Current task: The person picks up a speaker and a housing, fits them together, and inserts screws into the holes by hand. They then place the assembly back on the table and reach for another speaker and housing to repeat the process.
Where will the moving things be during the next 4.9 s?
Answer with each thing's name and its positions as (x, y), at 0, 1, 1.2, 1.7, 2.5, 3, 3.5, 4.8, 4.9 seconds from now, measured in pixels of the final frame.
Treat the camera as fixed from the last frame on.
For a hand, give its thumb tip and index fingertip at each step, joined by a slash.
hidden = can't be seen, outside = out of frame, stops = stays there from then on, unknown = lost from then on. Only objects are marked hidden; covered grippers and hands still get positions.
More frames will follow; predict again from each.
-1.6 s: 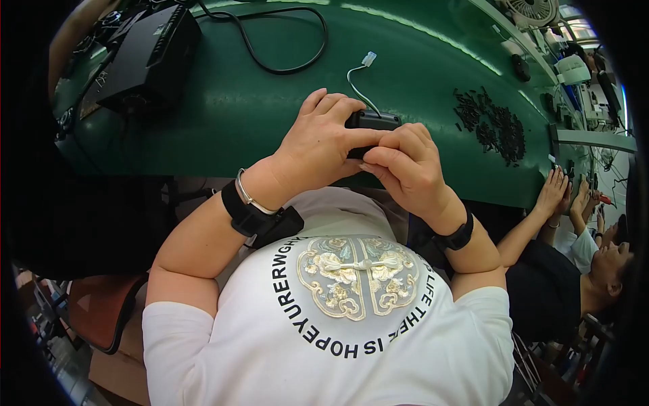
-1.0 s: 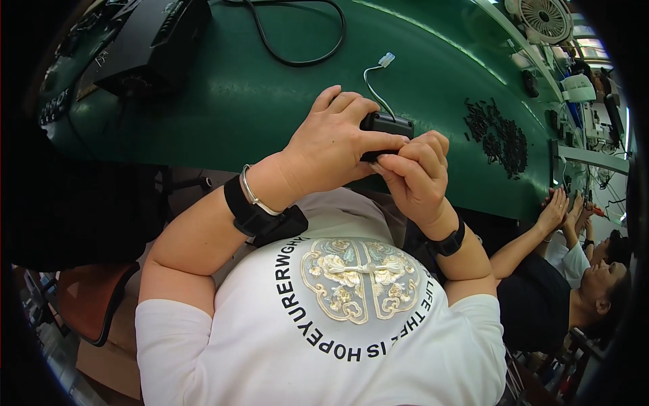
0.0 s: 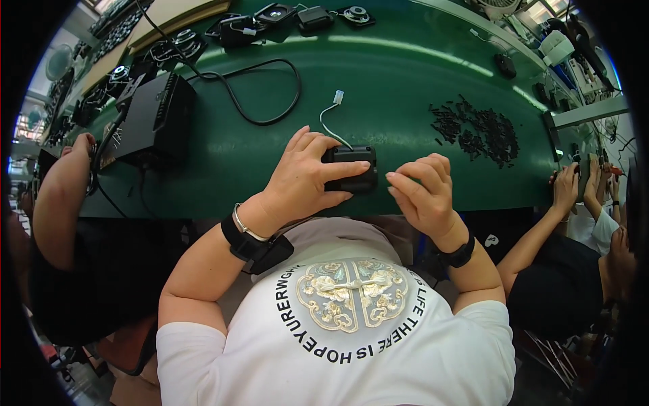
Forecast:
black speaker box with white lead: (351, 168) (455, 45) (452, 42) (464, 44) stops
black plastic speaker housing: hidden (245, 28) (245, 28) (246, 26) (247, 22) (249, 42) (260, 28) (268, 121) (267, 130)
silver speaker on black plate: hidden (287, 11) (287, 11) (287, 11) (291, 14) (305, 22) (300, 18) (329, 123) (326, 135)
left hand: (340, 192)/(364, 165) (449, 57)/(453, 44) (452, 54)/(455, 41) (266, 6)/outside (235, 7)/outside (234, 19)/(247, 21) (248, 18)/(265, 17) (270, 71)/(290, 77) (260, 81)/(284, 87)
right hand: (391, 190)/(389, 182) (471, 185)/(474, 183) (474, 181)/(474, 179) (382, 46)/(380, 37) (302, 16)/(300, 11) (315, 28)/(316, 23) (318, 22)/(317, 16) (345, 96)/(340, 96) (338, 122)/(340, 116)

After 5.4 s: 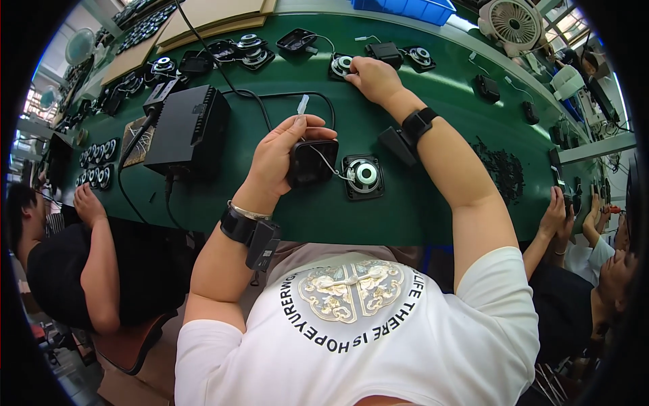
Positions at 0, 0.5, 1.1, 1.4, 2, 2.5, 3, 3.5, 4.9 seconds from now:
black plastic speaker housing: (312, 161) (320, 155) (355, 170) (369, 173) (371, 166) (383, 171) (382, 179) (392, 186) (381, 215)
silver speaker on black plate: (363, 176) (363, 176) (363, 176) (366, 178) (370, 182) (374, 186) (374, 192) (382, 198) hidden
silver speaker on black plate: (343, 67) (369, 76) stops
left hand: (299, 115)/(321, 118) (303, 107)/(329, 109) (344, 129)/(360, 133) (358, 142)/(364, 144) (357, 128)/(347, 136) (357, 124)/(364, 127) (363, 198)/(397, 135) (370, 202)/(407, 144) (366, 226)/(382, 187)
right hand: (344, 79)/(355, 71) (377, 160)/(378, 134) (360, 176)/(352, 167) (389, 144)/(377, 142) (375, 183)/(370, 134) (384, 187)/(377, 143) (386, 197)/(390, 158) (395, 203)/(401, 165) (391, 221)/(382, 183)

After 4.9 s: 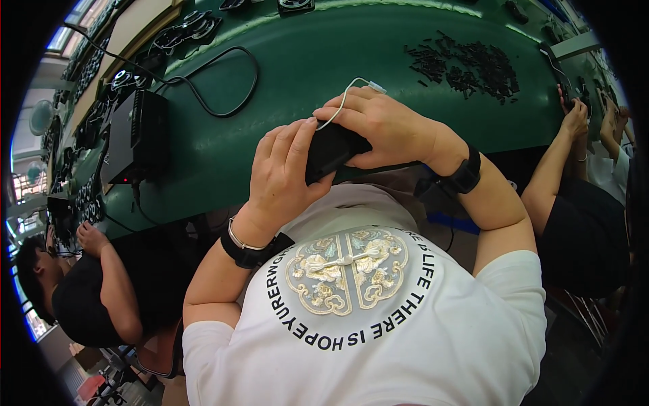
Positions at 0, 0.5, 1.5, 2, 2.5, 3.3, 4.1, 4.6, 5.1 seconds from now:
black plastic speaker housing: (333, 149) (331, 149) (323, 133) (320, 133) (313, 156) (332, 130) (338, 130) (334, 129) (332, 129)
left hand: (323, 166)/(314, 117) (328, 176)/(310, 120) (328, 150)/(311, 97) (325, 149)/(327, 121) (321, 164)/(337, 137) (335, 161)/(352, 133) (336, 163)/(355, 133) (333, 157)/(351, 127) (335, 158)/(352, 127)
right hand: (351, 153)/(319, 113) (354, 158)/(321, 116) (339, 148)/(332, 99) (305, 104)/(315, 102) (309, 137)/(305, 130) (356, 100)/(355, 98) (399, 74)/(400, 67) (403, 94)/(401, 87) (364, 144)/(365, 136)

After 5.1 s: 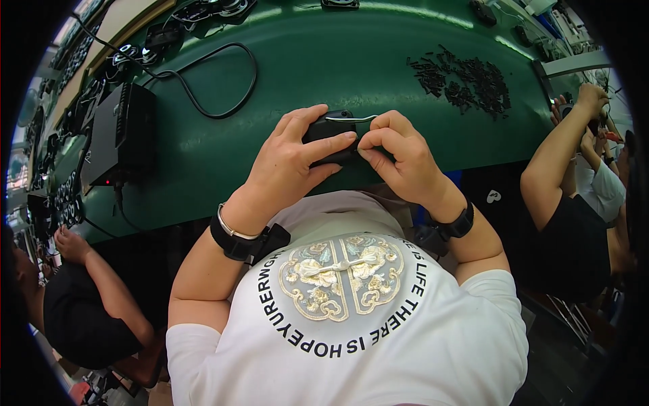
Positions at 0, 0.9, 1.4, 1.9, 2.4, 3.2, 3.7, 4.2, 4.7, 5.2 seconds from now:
black plastic speaker housing: (331, 137) (337, 128) (330, 128) (330, 125) (332, 123) (338, 128) (335, 131) (338, 133) outside (441, 2)
left hand: (331, 166)/(352, 137) (336, 159)/(354, 127) (336, 154)/(348, 118) (335, 153)/(349, 119) (330, 156)/(345, 120) (335, 157)/(347, 121) (339, 158)/(351, 125) (342, 161)/(353, 129) (398, 12)/outside (440, 15)/(440, 1)
right hand: (362, 154)/(365, 147) (430, 89)/(430, 86) (358, 146)/(358, 143) (339, 153)/(342, 148) (335, 152)/(341, 149) (428, 106)/(429, 101) (353, 102)/(351, 100) (329, 101)/(329, 92) (440, 109)/(445, 111) (432, 138)/(437, 137)

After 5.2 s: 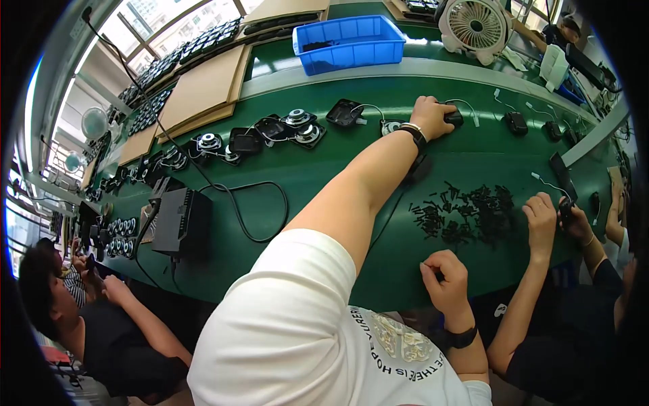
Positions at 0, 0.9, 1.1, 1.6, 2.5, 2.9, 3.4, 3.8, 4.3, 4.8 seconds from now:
black plastic speaker housing: (244, 140) (244, 140) (248, 139) (239, 128) (307, 230) (320, 230) (326, 254) (342, 259) (346, 260) (350, 261)
silver speaker on black plate: (298, 119) (298, 119) (298, 118) (310, 124) (319, 275) (319, 275) (319, 275) (319, 275) (323, 279) (324, 279)
left hand: (452, 130)/(452, 112) (246, 129)/(225, 121) (249, 141)/(231, 132) (243, 131)/(234, 122) (314, 208)/(326, 183) (325, 221)/(330, 179) (316, 228)/(321, 221) (338, 247)/(344, 230) (332, 268)/(360, 222) (337, 269)/(359, 221)
right hand: (426, 266)/(430, 266) (335, 129)/(316, 101) (324, 124)/(297, 101) (335, 141)/(319, 113) (338, 255)/(335, 194) (332, 255)/(329, 200) (340, 268)/(340, 219) (345, 273)/(349, 229) (349, 277)/(360, 235) (356, 279)/(361, 237)

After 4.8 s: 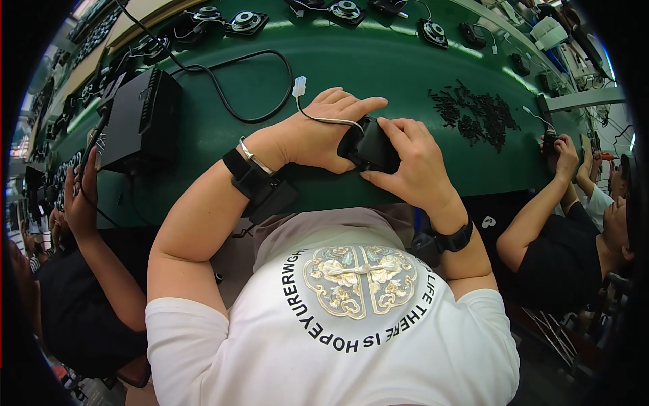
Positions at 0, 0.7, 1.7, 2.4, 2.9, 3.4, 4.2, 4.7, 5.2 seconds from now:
black plastic speaker housing: (371, 146) (359, 141) (352, 148) (359, 152) (360, 152) (361, 151) (361, 151) (364, 151) (365, 146)
left hand: (348, 160)/(386, 99) (363, 170)/(369, 139) (347, 174)/(376, 144) (355, 177)/(385, 149) (355, 178)/(384, 150) (355, 176)/(385, 149) stops
right hand: (372, 171)/(382, 120) (354, 163)/(377, 120) (446, 127)/(448, 122) (382, 128)/(381, 124) (419, 129)/(419, 119) (425, 134)/(423, 127) (417, 120)/(420, 108) (412, 119)/(415, 111) (368, 179)/(364, 171)

